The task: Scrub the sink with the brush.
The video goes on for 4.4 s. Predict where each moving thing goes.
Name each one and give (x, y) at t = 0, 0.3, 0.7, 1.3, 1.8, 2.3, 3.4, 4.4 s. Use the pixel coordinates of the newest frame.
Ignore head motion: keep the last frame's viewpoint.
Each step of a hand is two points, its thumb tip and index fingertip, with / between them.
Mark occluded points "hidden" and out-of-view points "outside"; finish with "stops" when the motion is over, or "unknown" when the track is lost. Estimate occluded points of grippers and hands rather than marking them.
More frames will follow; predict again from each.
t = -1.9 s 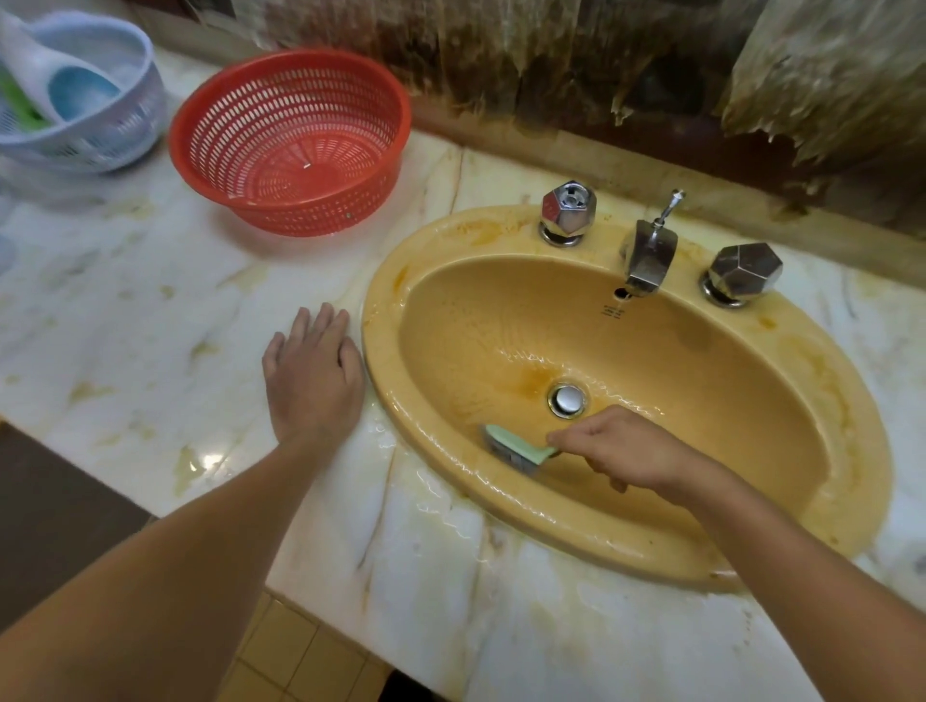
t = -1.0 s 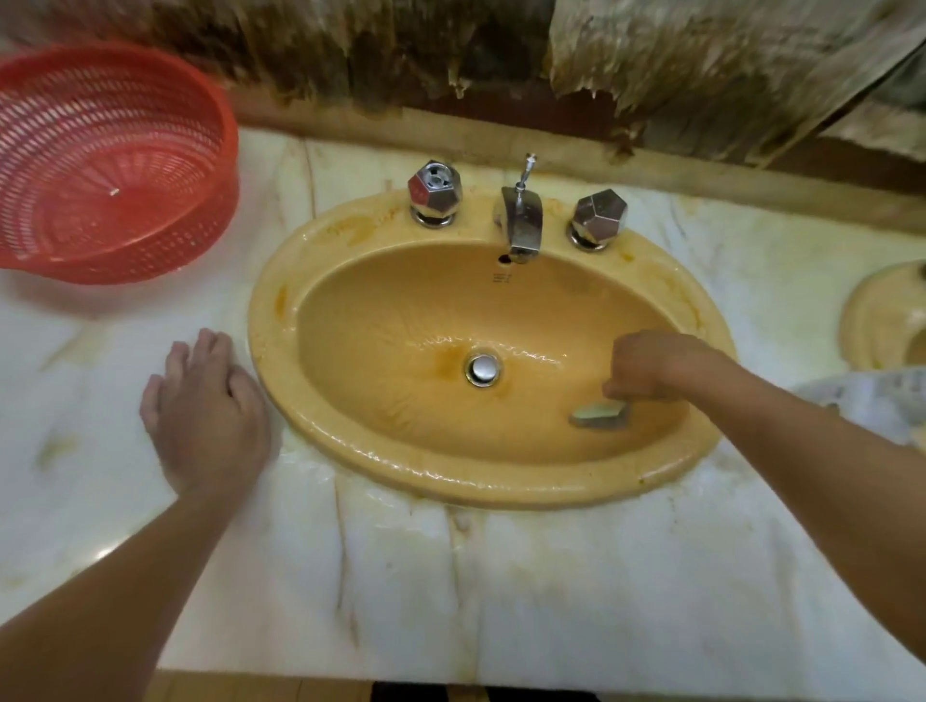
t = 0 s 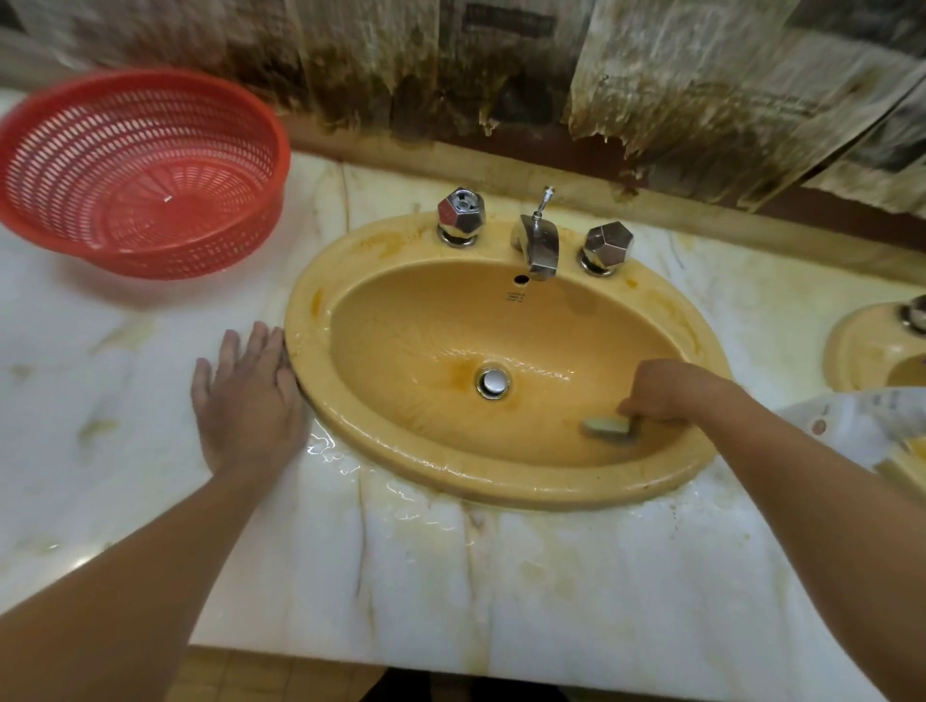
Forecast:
light green scrub brush: (611, 427) (606, 415) (556, 444) (530, 445) (460, 432) (423, 419) (428, 416) (454, 394)
left hand: (276, 367)/(274, 333) (275, 358)/(273, 329) (271, 348)/(269, 324) stops
right hand: (614, 408)/(645, 417) (605, 405)/(629, 408) (582, 430)/(614, 438) (545, 421)/(575, 422) (484, 418)/(516, 416) (450, 414)/(481, 421) (450, 413)/(465, 431) (477, 395)/(483, 409)

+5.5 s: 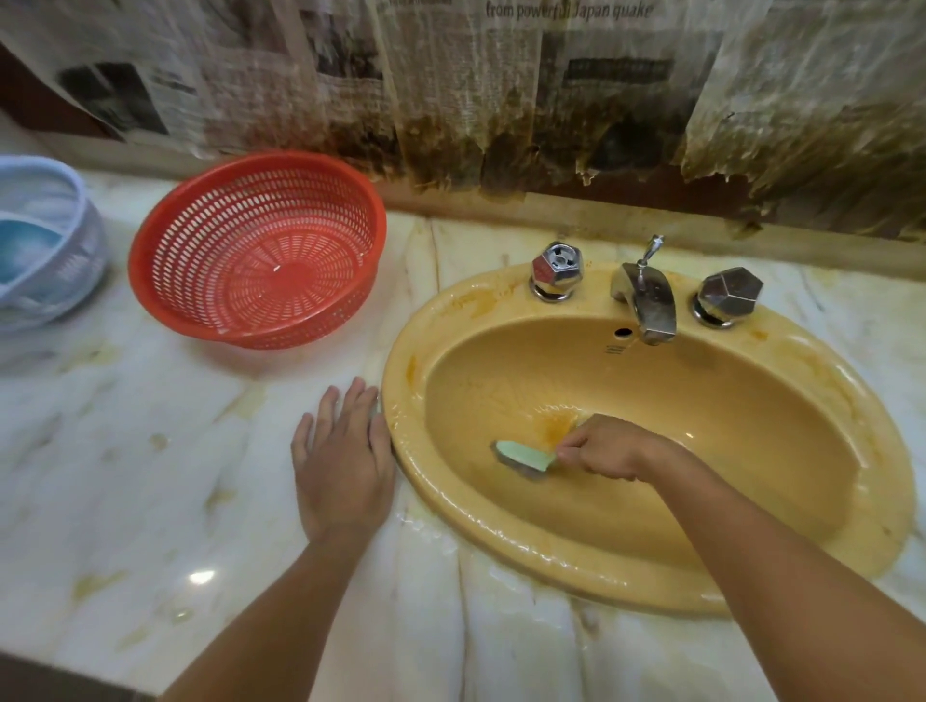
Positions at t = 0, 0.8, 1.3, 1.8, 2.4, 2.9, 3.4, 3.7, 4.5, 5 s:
light green scrub brush: (528, 457) (472, 434) (474, 378) (493, 354) (530, 369) (580, 393) (516, 400) (487, 411) (500, 479) (558, 505)
right hand: (564, 463)/(560, 474) (508, 448)/(490, 434) (507, 395)/(487, 379) (536, 371)/(523, 351) (575, 380)/(560, 364) (621, 406)/(618, 402) (551, 441)/(539, 449) (516, 435)/(502, 437) (530, 468)/(540, 489) (580, 489)/(606, 510)

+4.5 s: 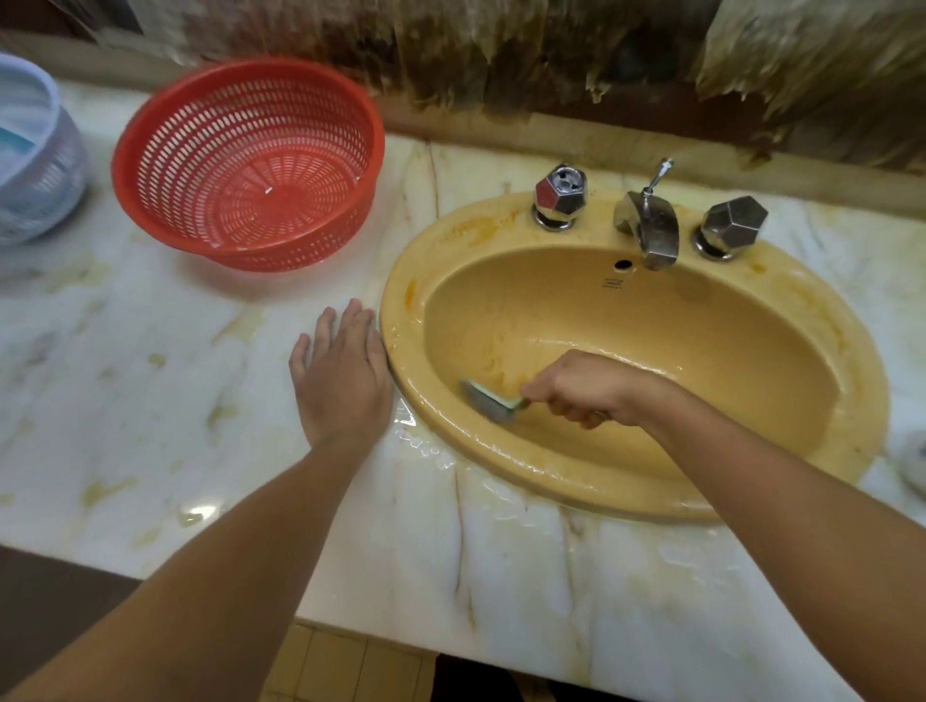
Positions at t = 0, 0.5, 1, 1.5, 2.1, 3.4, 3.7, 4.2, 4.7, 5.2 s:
light green scrub brush: (496, 402) (551, 426) (585, 443) (621, 452) (751, 407) (520, 266) (466, 254) (458, 237) (412, 230) (485, 220)
left hand: (363, 332)/(364, 313) (365, 331)/(364, 313) (364, 328)/(363, 310) (407, 363)/(378, 328) (394, 356)/(371, 326) (361, 316)/(364, 291) (370, 311)/(376, 273) (368, 309)/(375, 273) (362, 309)/(373, 273) (361, 310)/(372, 280)
right hand: (526, 392)/(534, 412) (573, 412)/(598, 430) (617, 435)/(649, 449) (669, 455)/(703, 458) (771, 416)/(814, 409) (539, 278)/(533, 265) (501, 248)/(506, 262) (488, 225)/(484, 236) (423, 205)/(459, 212) (502, 246)/(499, 256)

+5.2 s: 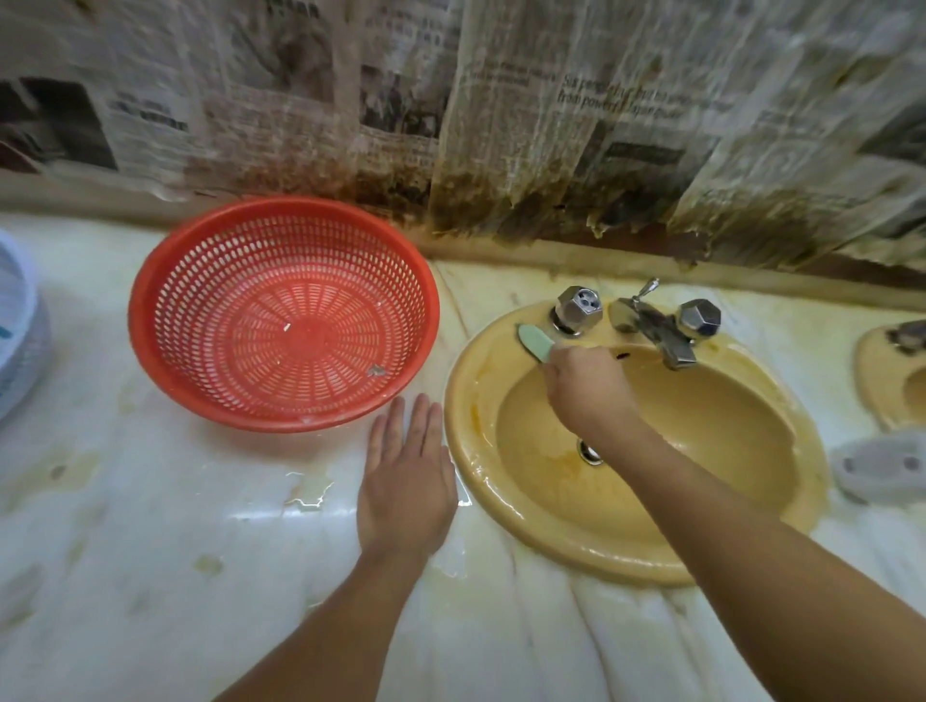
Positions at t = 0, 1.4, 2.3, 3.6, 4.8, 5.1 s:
light green scrub brush: (537, 343) (489, 327) (509, 375) (511, 510) (466, 453) (556, 510)
left hand: (437, 447)/(426, 409) (432, 440)/(415, 395) (434, 439)/(416, 389) (438, 442)/(445, 411) (429, 454)/(437, 415) (470, 480)/(488, 445)
right hand: (557, 365)/(557, 375) (506, 326)/(513, 320) (537, 384)/(530, 373) (538, 529)/(527, 506) (490, 460)/(483, 458) (564, 504)/(585, 522)

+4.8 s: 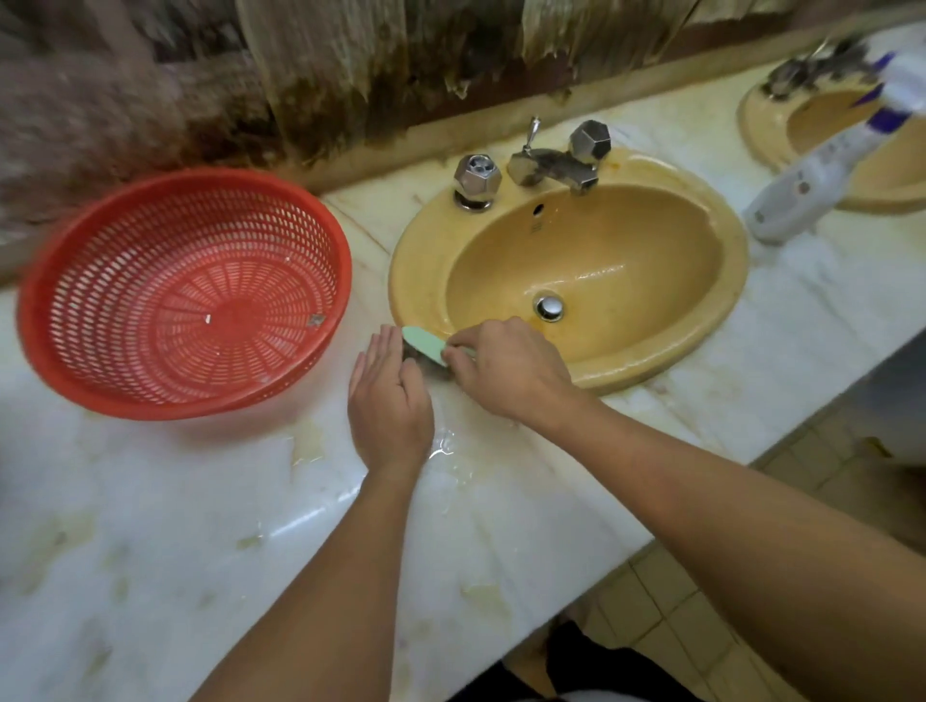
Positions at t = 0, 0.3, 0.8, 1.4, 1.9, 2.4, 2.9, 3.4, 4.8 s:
light green scrub brush: (428, 346) (525, 356) (526, 371) (598, 395) (653, 379) (647, 332) (607, 394) (698, 375) (645, 357)
left hand: (397, 364)/(391, 330) (444, 369)/(448, 335) (443, 359)/(435, 321) (477, 369)/(478, 337) (496, 373)/(490, 338) (512, 376)/(501, 342) (513, 369)/(509, 351) (554, 373)/(547, 350) (581, 365)/(538, 343)
right hand: (451, 341)/(446, 345) (527, 344)/(555, 356) (555, 353)/(581, 353) (622, 406)/(630, 408) (678, 390)/(673, 391) (648, 323)/(689, 322) (635, 400)/(648, 408) (714, 379)/(733, 391) (669, 352)/(670, 353)

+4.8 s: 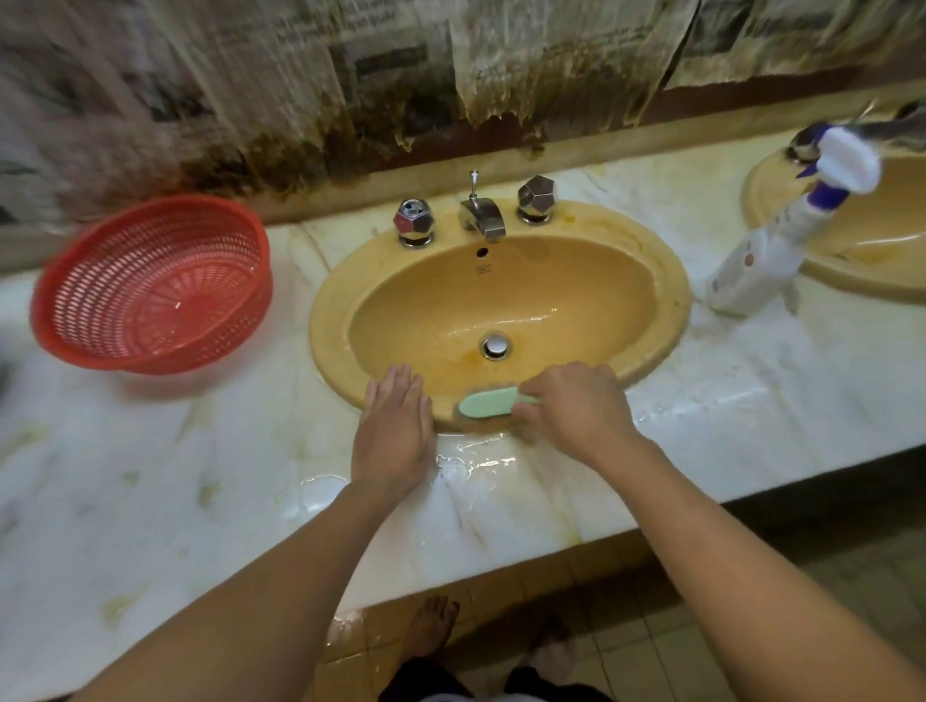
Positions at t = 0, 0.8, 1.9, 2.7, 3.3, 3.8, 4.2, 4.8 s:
light green scrub brush: (495, 402) (646, 347) (635, 392) (671, 314) (679, 363) (692, 337) (692, 297) (690, 275)
left hand: (423, 396)/(417, 372) (541, 394)/(525, 364) (504, 381)/(501, 404) (592, 368)/(569, 339) (600, 355)/(570, 337) (637, 364)/(607, 335) (652, 350)/(640, 318) (647, 294)/(640, 263)
right hand: (515, 401)/(527, 404) (655, 340)/(688, 356) (658, 382)/(665, 388) (684, 321)/(700, 344) (707, 369)/(723, 372) (718, 329)/(723, 346) (721, 287)/(730, 305) (709, 286)/(716, 285)

